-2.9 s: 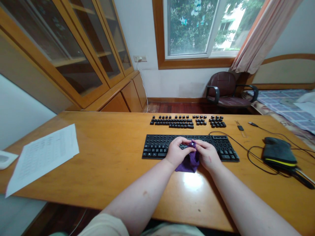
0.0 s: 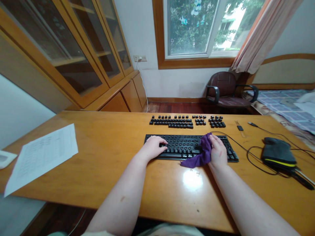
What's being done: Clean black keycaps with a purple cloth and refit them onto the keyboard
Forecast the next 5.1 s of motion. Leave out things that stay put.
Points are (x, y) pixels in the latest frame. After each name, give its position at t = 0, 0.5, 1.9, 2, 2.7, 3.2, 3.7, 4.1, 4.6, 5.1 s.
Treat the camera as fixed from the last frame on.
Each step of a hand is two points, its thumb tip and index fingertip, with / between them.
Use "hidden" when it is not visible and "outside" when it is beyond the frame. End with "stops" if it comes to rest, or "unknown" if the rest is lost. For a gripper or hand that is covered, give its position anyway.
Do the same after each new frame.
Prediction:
black keycap: (170, 127) (170, 127) (170, 127) (170, 127) (170, 127) (170, 127) (170, 127) (170, 127) (169, 126) (180, 135)
left hand: (167, 148)/(168, 145) (167, 147)/(168, 145) (167, 147)/(167, 146) (167, 147)/(167, 146) (167, 148)/(167, 146) (167, 148)/(166, 147) (164, 138)/(164, 138) (167, 127)/(167, 124) (169, 128)/(170, 126) (179, 137)/(179, 136)
right hand: (209, 136)/(210, 135) (209, 137)/(209, 136) (208, 137)/(209, 136) (208, 137)/(208, 136) (208, 137)/(208, 136) (208, 136)/(208, 136) (208, 136)/(208, 136) (208, 136)/(207, 135) (207, 137)/(207, 135) (203, 137)/(201, 136)

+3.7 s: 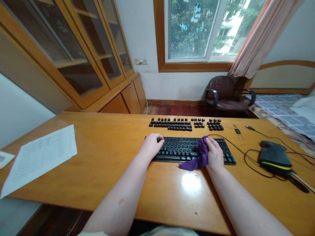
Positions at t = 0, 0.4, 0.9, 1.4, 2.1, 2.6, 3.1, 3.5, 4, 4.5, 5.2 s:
purple cloth: (200, 156) (200, 156) (200, 156) (196, 156) (188, 162) stops
black keycap: (169, 128) (169, 128) (169, 128) (179, 137) (187, 148) stops
left hand: (164, 140)/(163, 140) (166, 129)/(167, 127) (169, 130)/(169, 128) (178, 140)/(179, 138) (184, 151)/(187, 150) (185, 151)/(187, 151) (185, 149)/(184, 146) (186, 151)/(185, 149) (186, 152)/(185, 150) (186, 150)/(185, 148) (185, 150)/(186, 147)
right hand: (206, 139)/(206, 138) (206, 139)/(206, 138) (206, 139)/(205, 138) (201, 140)/(199, 138) (188, 149)/(187, 145) (188, 148)/(187, 145) (188, 150)/(186, 144) (189, 150)/(189, 149) (189, 150)/(189, 151) (191, 147)/(187, 146) (189, 148)/(187, 147)

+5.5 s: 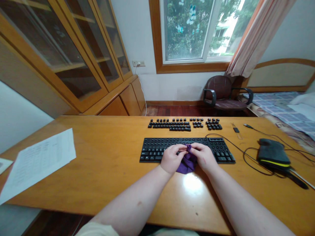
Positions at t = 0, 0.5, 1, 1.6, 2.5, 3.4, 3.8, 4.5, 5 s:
right hand: (188, 149)/(187, 149) (188, 150)/(185, 144) (192, 145)/(191, 141) (189, 150)/(188, 147) (191, 145)/(188, 144) stops

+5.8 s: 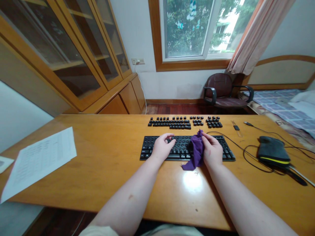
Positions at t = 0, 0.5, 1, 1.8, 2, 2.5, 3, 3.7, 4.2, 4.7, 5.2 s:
black keycap: (169, 140) (164, 145) (163, 146) (164, 145) (164, 146) hidden hidden hidden hidden hidden hidden
left hand: (174, 140)/(173, 136) (168, 146)/(170, 143) (168, 148)/(170, 145) (168, 147)/(170, 146) (169, 148)/(170, 146) (169, 149)/(170, 147) (169, 149)/(170, 147) (169, 149)/(170, 148) (167, 130)/(168, 128) (170, 128)/(171, 127) (171, 128)/(172, 126)
right hand: (203, 137)/(202, 133) (201, 137)/(200, 134) (201, 137)/(200, 134) (200, 138)/(199, 134) (200, 138)/(199, 134) (200, 138)/(199, 134) (200, 138)/(198, 134) (199, 138)/(198, 135) (199, 138)/(197, 135) (199, 138)/(197, 135) (194, 140)/(196, 133)

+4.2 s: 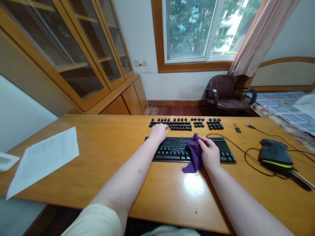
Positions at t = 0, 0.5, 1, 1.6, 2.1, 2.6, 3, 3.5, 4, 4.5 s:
purple cloth: (194, 154) (194, 154) (194, 154) (193, 156) (189, 160) (190, 160) (189, 161) stops
black keycap: (172, 129) (172, 129) (171, 128) (183, 142) (188, 145) (188, 144) (189, 146) (189, 145) hidden hidden
left hand: (167, 131)/(169, 129) (171, 129)/(172, 128) (172, 129)/(172, 128) (183, 145)/(184, 142) (188, 148)/(187, 145) (188, 148)/(182, 147) (190, 150)/(182, 149) (188, 149)/(183, 150) stops
right hand: (199, 140)/(198, 137) (199, 140)/(198, 137) (194, 142)/(196, 135) (198, 141)/(196, 138) (191, 147)/(191, 141) (192, 144)/(192, 143) (191, 145)/(190, 145) stops

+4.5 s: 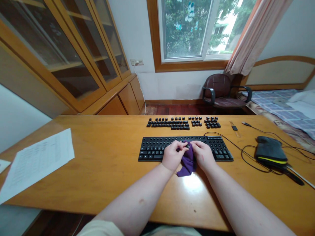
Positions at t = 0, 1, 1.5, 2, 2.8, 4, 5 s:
purple cloth: (188, 161) (186, 161) (186, 160) (185, 155) (186, 158) stops
left hand: (186, 149)/(183, 151) (185, 146)/(180, 147) (185, 146)/(183, 141) (182, 143)/(182, 147) (187, 148)/(187, 144) (181, 142)/(184, 145) (183, 145)/(184, 144)

